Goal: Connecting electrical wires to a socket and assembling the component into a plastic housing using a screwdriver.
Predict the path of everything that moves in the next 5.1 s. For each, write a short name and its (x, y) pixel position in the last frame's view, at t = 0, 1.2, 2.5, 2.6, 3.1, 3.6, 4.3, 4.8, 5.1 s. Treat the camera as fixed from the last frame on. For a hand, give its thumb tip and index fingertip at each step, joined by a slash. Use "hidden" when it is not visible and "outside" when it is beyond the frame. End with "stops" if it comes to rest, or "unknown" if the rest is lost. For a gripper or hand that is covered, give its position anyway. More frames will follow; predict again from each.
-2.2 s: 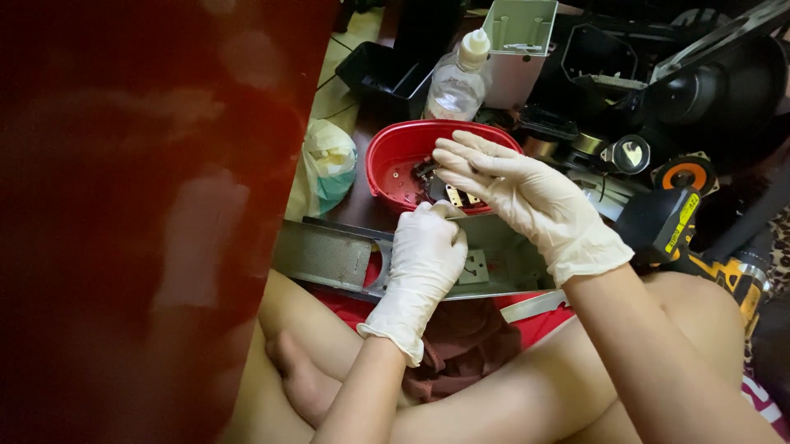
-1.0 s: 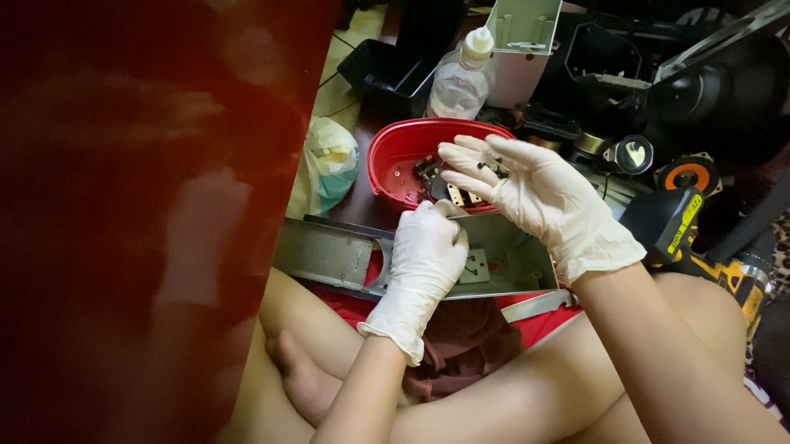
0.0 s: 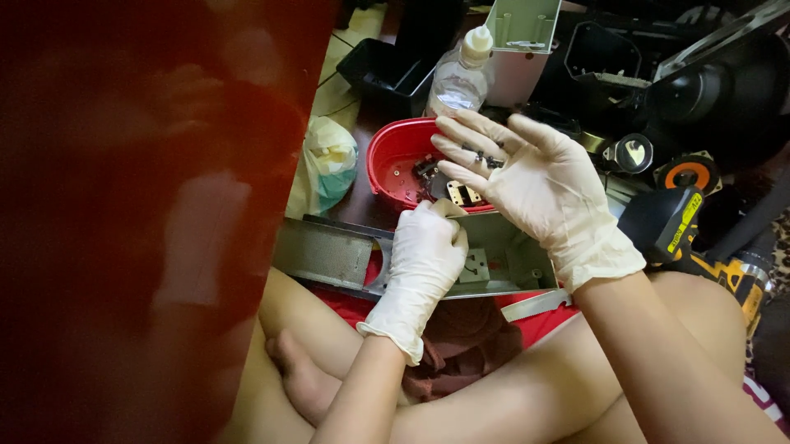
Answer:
bunch of small black screws: (488, 160) hidden hidden hidden (518, 159) (511, 156) (501, 152) stops
left hand: (454, 234)/(459, 232) (457, 235)/(455, 232) (466, 236)/(467, 228) (462, 236)/(459, 237) (470, 236)/(463, 243) (478, 238)/(470, 241) (482, 234)/(459, 240) (470, 164)/(468, 151) (469, 151)/(460, 148)
right hand: (517, 121)/(459, 109) (448, 174)/(447, 149) (407, 157)/(414, 125) (425, 147)/(431, 121) (568, 123)/(518, 131) (548, 203)/(540, 156) (468, 166)/(471, 121) (479, 143)/(466, 121) (550, 103)/(470, 119)

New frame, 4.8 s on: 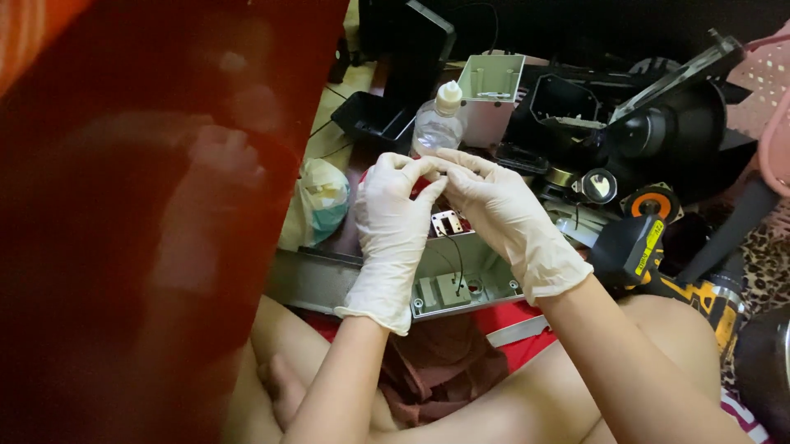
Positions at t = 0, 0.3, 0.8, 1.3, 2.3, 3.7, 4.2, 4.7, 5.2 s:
screwdriver with tan wrapped handle: hidden hidden hidden hidden (564, 286) (581, 281) (588, 276) stops
single small screw: (442, 174) (439, 169) (431, 172) (411, 165) (434, 221) hidden (513, 265) (511, 274) hidden
left hand: (443, 187)/(439, 176) (441, 176)/(433, 173) (437, 178)/(431, 178) (408, 163)/(406, 170) (425, 219)/(427, 222) (495, 253)/(499, 259) (510, 259)/(509, 262) (508, 269)/(506, 274) (398, 235)/(398, 238)
right hand: (446, 168)/(436, 149) (508, 131)/(441, 147) (511, 133)/(433, 147) (469, 127)/(425, 148) (579, 306)/(581, 293) (596, 318)/(599, 314) (583, 352)/(580, 343) (561, 339)/(559, 336) (559, 336)/(553, 330)

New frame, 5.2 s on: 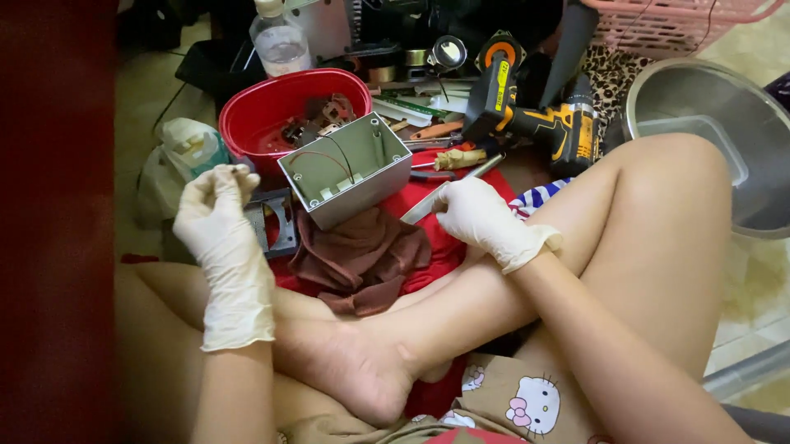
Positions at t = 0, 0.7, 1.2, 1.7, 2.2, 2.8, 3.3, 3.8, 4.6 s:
grey plastic speaker housing: (346, 169) (344, 168) (362, 170) (383, 169) stops
yellow-handled screwdriver: (279, 218) (279, 218) (279, 218) (279, 218) (253, 194) (224, 166) (377, 75) (457, 122) (466, 112)
grey speaker front panel: (253, 226) (253, 226) (253, 226) (191, 234) (190, 237) (187, 234) (218, 238) stops
left hand: (219, 164)/(222, 167) (210, 198)/(213, 200) (229, 197)/(228, 203) (259, 201)/(255, 201) (248, 206)/(245, 207) (241, 200)/(240, 200) (241, 164)/(248, 163) (305, 152)/(318, 157) (322, 148)/(329, 163)
right hand: (437, 216)/(435, 215) (367, 203)/(349, 166) (362, 205)/(370, 194) (251, 159)/(252, 160) (242, 191)/(247, 194) (232, 178)/(231, 157) (402, 46)/(412, 48) (507, 78)/(483, 90) (514, 71)/(511, 76)

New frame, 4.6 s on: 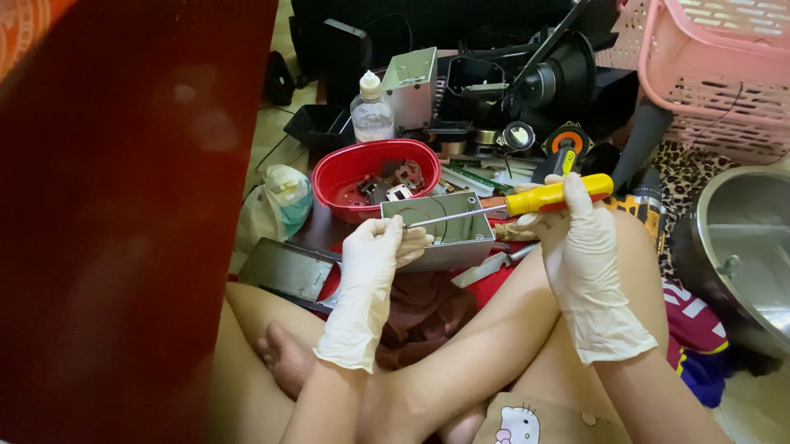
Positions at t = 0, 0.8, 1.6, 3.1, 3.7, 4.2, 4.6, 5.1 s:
grey plastic speaker housing: (437, 231) (439, 237) (435, 241) (419, 241) (419, 242) (421, 238) (410, 233) (421, 233)
yellow-handled screwdriver: (528, 200) (589, 196) (579, 201) (517, 218) (500, 217) (487, 210) (431, 204) (428, 200)
single small screw: (405, 226) (470, 200) (468, 209) hidden hidden hidden hidden hidden
left hand: (395, 214)/(398, 226) (430, 221)/(441, 213) (432, 234)/(416, 232) (412, 242)/(422, 220) (412, 243)/(416, 217) (411, 242)/(414, 215) (420, 237)/(417, 220) (431, 243)/(421, 223)
right hand: (578, 176)/(572, 175) (641, 181)/(621, 178) (625, 183)/(610, 183) (543, 190)/(540, 193) (505, 193)/(527, 193) (501, 189)/(506, 189) (413, 221)/(424, 195) (425, 204)/(441, 166)

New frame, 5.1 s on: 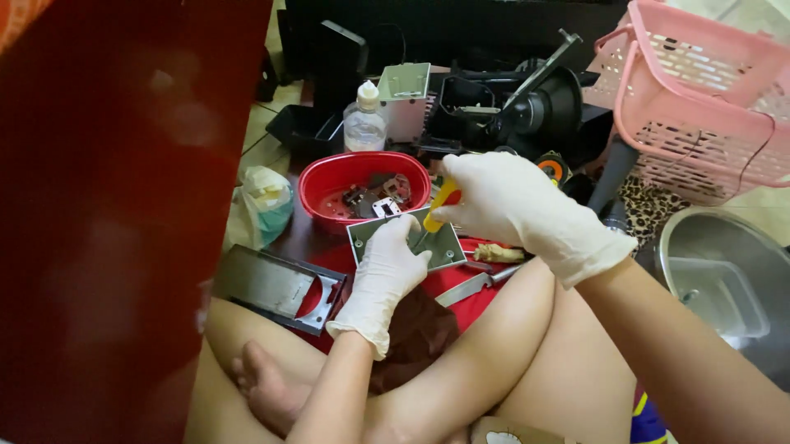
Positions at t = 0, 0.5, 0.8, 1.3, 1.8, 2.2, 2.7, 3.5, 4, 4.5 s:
yellow-handled screwdriver: (437, 215) (439, 220) (435, 220) (432, 231) (423, 225) (421, 226) (422, 224) (418, 225) (426, 224) (421, 220)
right hand: (433, 218)/(450, 182) (433, 226)/(434, 197) (426, 234)/(447, 194) (417, 221)/(452, 206) (411, 220)/(447, 212) (426, 223)/(433, 199) (423, 221)/(429, 191) (413, 215)/(438, 202) (421, 216)/(445, 197) (423, 216)/(432, 191)

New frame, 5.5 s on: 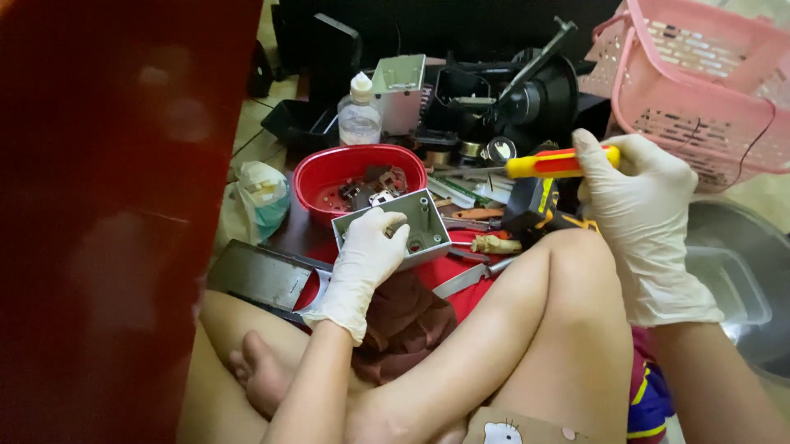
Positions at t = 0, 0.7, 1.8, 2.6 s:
grey plastic speaker housing: (393, 231) (398, 225) (414, 234) (415, 240)
yellow-handled screwdriver: (537, 165) (505, 205) (474, 233) (474, 233)
left hand: (403, 230)/(402, 220) (402, 248)/(414, 219) (433, 236)/(411, 244) (370, 220)/(387, 237)
right hand: (583, 140)/(586, 161) (509, 226)/(530, 213) (500, 229)/(509, 215) (503, 254)/(504, 244)

